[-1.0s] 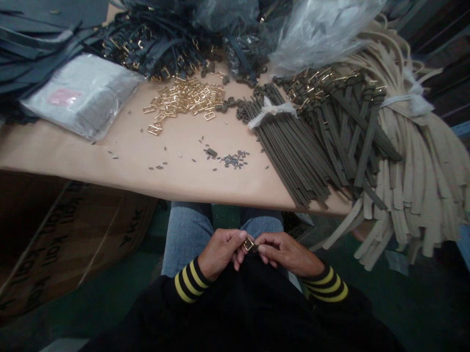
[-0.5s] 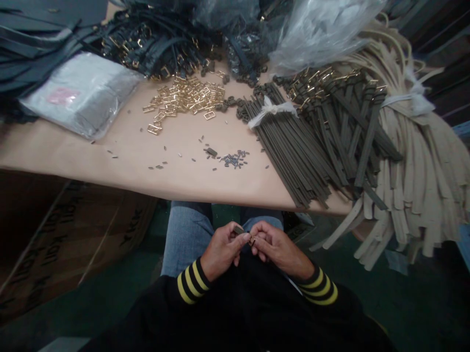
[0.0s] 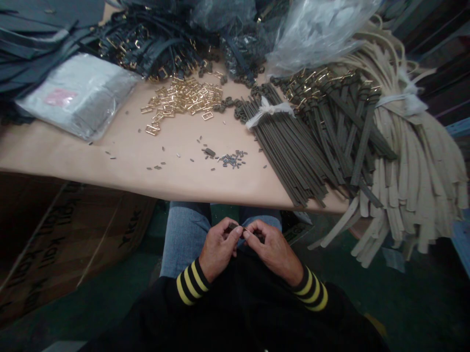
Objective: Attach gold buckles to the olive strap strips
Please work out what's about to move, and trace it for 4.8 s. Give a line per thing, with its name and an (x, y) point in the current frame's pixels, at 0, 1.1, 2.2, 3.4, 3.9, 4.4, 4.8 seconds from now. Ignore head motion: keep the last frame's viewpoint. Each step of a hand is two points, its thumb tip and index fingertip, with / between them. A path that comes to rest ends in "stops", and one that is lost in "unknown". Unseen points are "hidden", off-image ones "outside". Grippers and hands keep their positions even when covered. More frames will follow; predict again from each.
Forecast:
gold buckle: (243, 229) (243, 239) (246, 241) (248, 254) (241, 247) hidden hidden
olive strap strip: (251, 233) (238, 238) (239, 239) (245, 250) (252, 247) stops
left hand: (245, 228)/(241, 235) (244, 243)/(245, 239) (242, 242)/(245, 238) (247, 251)/(239, 251) (247, 248)/(240, 242) (246, 247)/(238, 244) (246, 247)/(238, 248)
right hand: (244, 233)/(246, 239) (247, 234)/(251, 240) (245, 243)/(247, 242) (242, 253)/(246, 251) (245, 254)/(242, 250) (243, 251)/(244, 249) (239, 252)/(241, 254)

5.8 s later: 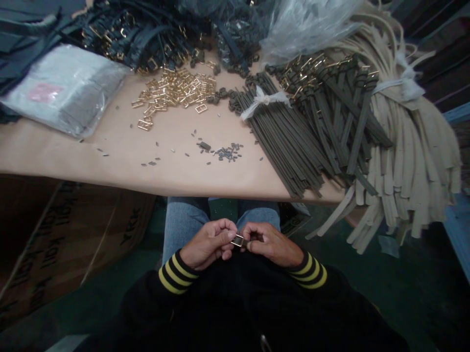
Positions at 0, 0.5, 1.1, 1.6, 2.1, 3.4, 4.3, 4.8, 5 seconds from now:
gold buckle: (238, 241) (232, 239) (226, 224) (208, 218) (209, 216) (220, 227) (224, 224) (226, 224) (230, 225)
olive strap strip: (251, 242) (253, 243) (245, 228) (241, 214) (240, 212) (247, 226) (260, 217) (263, 219) (265, 220)
small olive keeper loop: hidden hidden hidden hidden (226, 109) (231, 226) (233, 223) (236, 224) (237, 225)
left hand: (239, 233)/(235, 233) (246, 241)/(236, 237) (235, 224)/(232, 232) (216, 213)/(216, 222) (221, 210)/(218, 219) (229, 225)/(227, 233) (229, 222)/(231, 221) (232, 226)/(232, 224) (236, 230)/(236, 226)
right hand: (247, 247)/(248, 246) (252, 248)/(251, 249) (246, 230)/(240, 229) (234, 114)/(230, 119) (231, 109)/(231, 116) (236, 226)/(233, 227) (235, 222)/(234, 224) (237, 223)/(237, 224) (236, 225)/(237, 225)

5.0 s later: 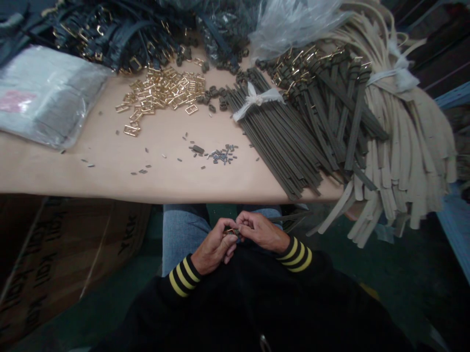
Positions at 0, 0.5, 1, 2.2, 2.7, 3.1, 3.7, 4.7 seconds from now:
olive strap strip: (266, 223) (240, 227) (238, 228) (238, 232) (250, 232) (248, 233) (248, 235) (244, 237)
left hand: (237, 236)/(237, 232) (235, 235)/(235, 228) (232, 233)/(232, 229) (236, 231)/(232, 234) (236, 230)/(232, 236) (234, 232)/(232, 237) (233, 232)/(234, 238) (235, 235)/(235, 241)
right hand: (237, 230)/(238, 231) (235, 228)/(238, 231) (237, 227)/(239, 231) (240, 234)/(239, 236) (248, 239)/(252, 246) (245, 236)/(249, 246) (247, 236)/(249, 243) (239, 241)/(249, 250)

